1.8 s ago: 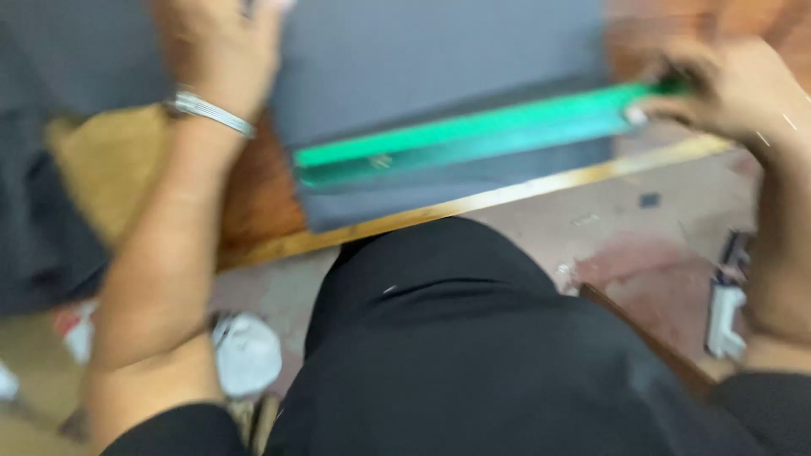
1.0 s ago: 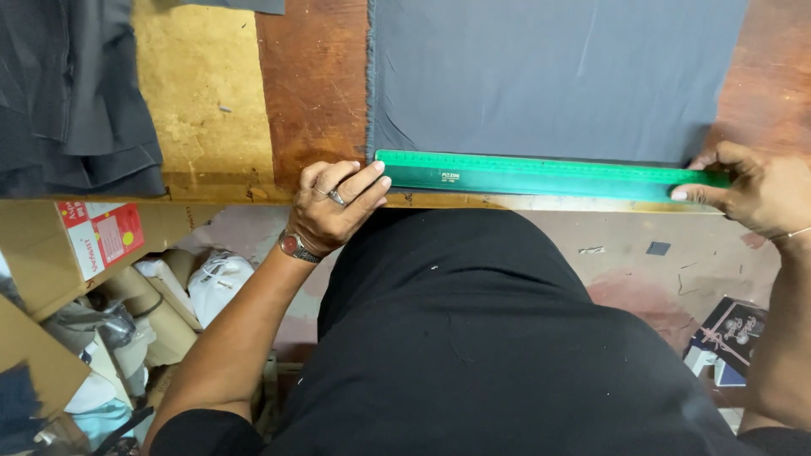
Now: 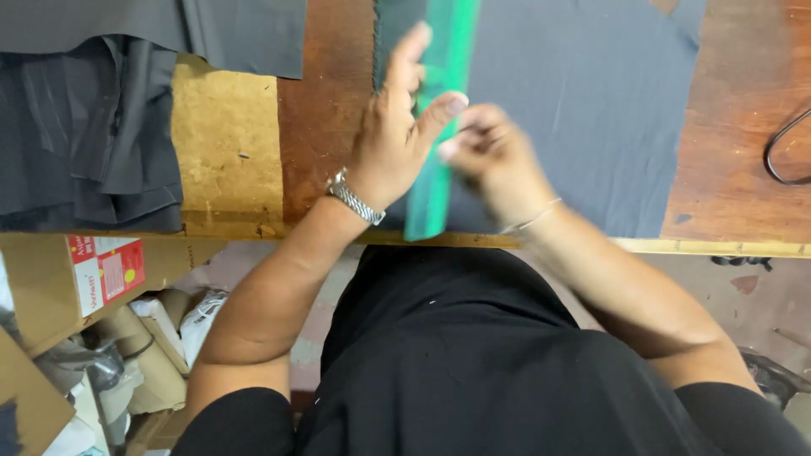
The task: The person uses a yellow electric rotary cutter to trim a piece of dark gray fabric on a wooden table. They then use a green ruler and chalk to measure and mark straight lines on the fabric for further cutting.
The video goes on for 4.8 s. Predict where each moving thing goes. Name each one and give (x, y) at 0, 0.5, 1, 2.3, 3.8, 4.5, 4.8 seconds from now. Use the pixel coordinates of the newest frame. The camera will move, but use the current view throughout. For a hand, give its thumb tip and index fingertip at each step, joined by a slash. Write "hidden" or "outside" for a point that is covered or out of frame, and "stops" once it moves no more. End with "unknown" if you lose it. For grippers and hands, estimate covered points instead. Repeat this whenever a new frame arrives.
green plastic ruler: (446, 79) (377, 95) (376, 96) (367, 134) (362, 92) (362, 103) (361, 106)
pink tailor's chalk: hidden (487, 213) (488, 264) (389, 294) (399, 164) (407, 243) (410, 272)
left hand: (449, 100)/(409, 31) (378, 152)/(366, 103) (374, 200)/(396, 81) (368, 197)/(384, 83) (362, 196)/(376, 78) stops
right hand: (447, 150)/(461, 128) (489, 225)/(475, 190) (495, 269)/(500, 242) (390, 295)/(394, 276) (394, 161)/(405, 159) (401, 12)/(407, 27) (391, 153)/(396, 162)

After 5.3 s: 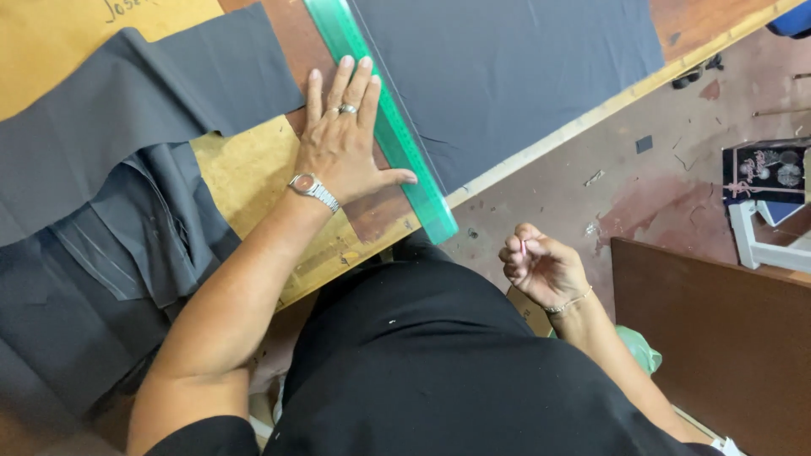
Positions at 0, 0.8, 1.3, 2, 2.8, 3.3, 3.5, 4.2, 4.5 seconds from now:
green plastic ruler: (374, 101) (374, 132) outside outside outside outside outside outside outside
left hand: (418, 181)/(375, 77) (396, 121)/(416, 95) outside (473, 23)/outside (479, 6)/outside (476, 6)/outside (476, 11)/outside (478, 1)/outside outside
right hand: (526, 247)/(527, 244) (579, 266)/(588, 270) outside outside outside outside outside outside outside

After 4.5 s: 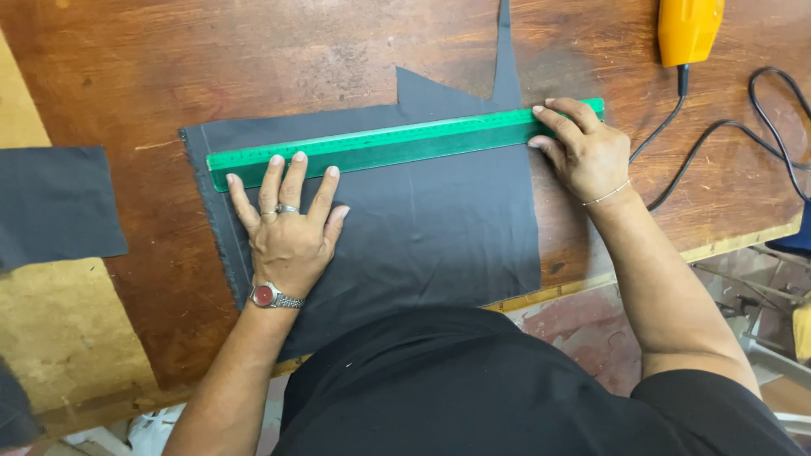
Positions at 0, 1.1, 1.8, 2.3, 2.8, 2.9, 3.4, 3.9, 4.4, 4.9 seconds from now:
green plastic ruler: (408, 143) (412, 142) (398, 145) (402, 143) (402, 146) (403, 142) (402, 146) (414, 144) (399, 144) (522, 251)
pink tailor's chalk: hidden (588, 112) (523, 104) (477, 111) hidden hidden hidden hidden hidden hidden
left hand: (344, 203)/(336, 171) (362, 211)/(344, 165) (397, 244)/(358, 166) (390, 247)/(354, 167) (392, 252)/(349, 170) (392, 252)/(347, 173) (388, 251)/(352, 167) (334, 190)/(316, 149) (295, 150)/(313, 140) (448, 224)/(459, 215)
right hand: (533, 137)/(536, 111) (584, 109)/(588, 98) (530, 104)/(526, 98) (490, 107)/(479, 108) (247, 143)/(235, 147) (214, 148)/(211, 147) (442, 119)/(435, 119) (601, 123)/(596, 117) (536, 142)/(547, 93) (548, 289)/(552, 235)

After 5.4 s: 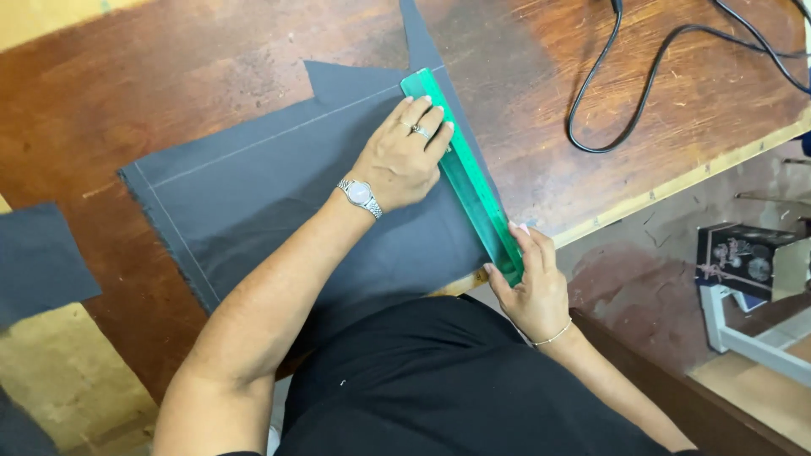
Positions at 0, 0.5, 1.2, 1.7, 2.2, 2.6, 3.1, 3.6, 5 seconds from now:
green plastic ruler: (485, 218) (479, 211) (472, 209) (469, 202) (468, 200) (468, 199) (468, 200) (473, 206) (472, 208)
pink tailor's chalk: hidden hidden (518, 187) (473, 137) (469, 142) (468, 146) (495, 155) (502, 210) (500, 222)
left hand: (446, 147)/(450, 126) (463, 174)/(451, 124) (453, 180)/(443, 124) (449, 188)/(441, 120) (448, 193)/(442, 120) stops
right hand: (488, 264)/(511, 226) (477, 269)/(493, 233) (514, 190)/(515, 174) (476, 135)/(472, 131) (473, 137)/(468, 137) (473, 141)/(468, 142) (497, 151)/(495, 152) (509, 208)/(502, 207) (507, 218)/(501, 219)

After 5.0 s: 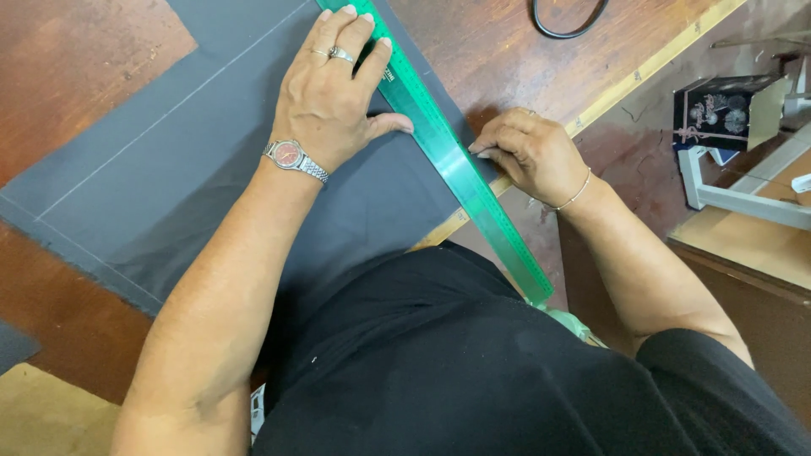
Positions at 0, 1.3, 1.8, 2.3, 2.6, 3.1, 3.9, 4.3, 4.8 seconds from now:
green plastic ruler: (440, 146) (441, 146) (440, 147) (440, 148) (441, 147) (442, 148) (440, 147) (443, 148) (459, 148)
pink tailor's chalk: (475, 153) (476, 156) (478, 149) (475, 139) (481, 145) (475, 152) (476, 158) (540, 140) (516, 249)
left hand: (409, 135)/(383, 47) (408, 136)/(383, 48) (407, 136)/(383, 49) (409, 136)/(383, 50) (407, 136)/(383, 50) (410, 136)/(383, 49) (409, 134)/(383, 49) (410, 135)/(385, 50) (404, 140)/(312, 64)
right hand: (482, 147)/(475, 149) (483, 148)/(474, 153) (484, 144)/(478, 144) (475, 143)/(471, 130) (484, 143)/(481, 139) (478, 150)/(474, 146) (481, 153)/(475, 154) (541, 142)/(542, 141) (515, 252)/(519, 247)

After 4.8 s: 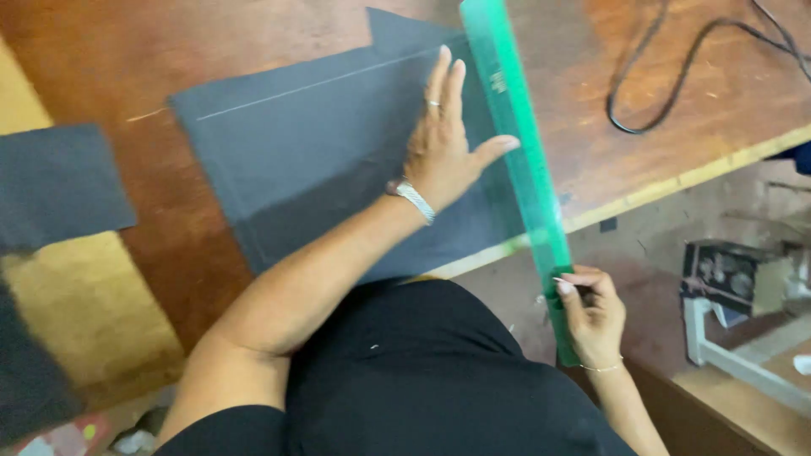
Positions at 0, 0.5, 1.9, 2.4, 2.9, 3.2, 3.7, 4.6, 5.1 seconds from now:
green plastic ruler: (531, 181) (120, 277) (247, 300) (252, 289) stops
pink tailor's chalk: (559, 280) (461, 266) (344, 231) (232, 152) (228, 185) (235, 204) (237, 215) stops
left hand: (508, 146)/(462, 72) (23, 197)/outside (245, 267)/(199, 231) (256, 259)/(206, 234) stops
right hand: (558, 281)/(562, 279) (469, 268)/(468, 266) (346, 233)/(340, 230) (238, 148)/(235, 152) (232, 180)/(228, 183) (241, 199)/(234, 202) (241, 212)/(238, 213) (239, 214)/(236, 216) (249, 210)/(238, 219)

